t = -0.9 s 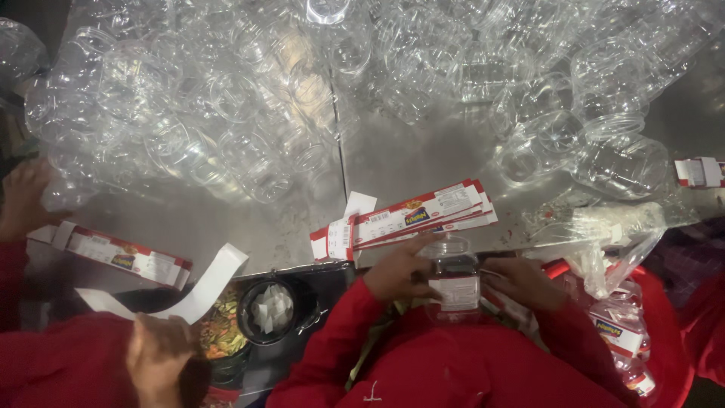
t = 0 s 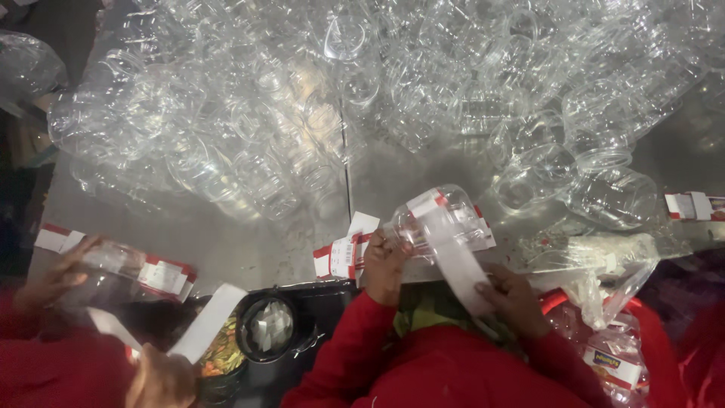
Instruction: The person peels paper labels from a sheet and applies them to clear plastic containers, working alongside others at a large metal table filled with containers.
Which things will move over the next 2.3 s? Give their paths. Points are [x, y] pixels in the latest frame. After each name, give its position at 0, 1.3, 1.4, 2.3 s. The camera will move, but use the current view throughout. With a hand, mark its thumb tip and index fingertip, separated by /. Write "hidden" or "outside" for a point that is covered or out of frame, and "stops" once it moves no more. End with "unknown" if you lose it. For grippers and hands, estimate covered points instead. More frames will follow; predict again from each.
clear plastic jar: [433, 223] [446, 262] [428, 228] [334, 207]
white label backing strip: [459, 261] [501, 244] [507, 256] [469, 288]
left hand: [408, 246]/[401, 233] [425, 264]/[418, 245] [396, 238]/[393, 226] [464, 289]/[455, 276]
right hand: [480, 286]/[474, 272] [516, 256]/[508, 248] [542, 249]/[534, 244] [495, 273]/[494, 256]

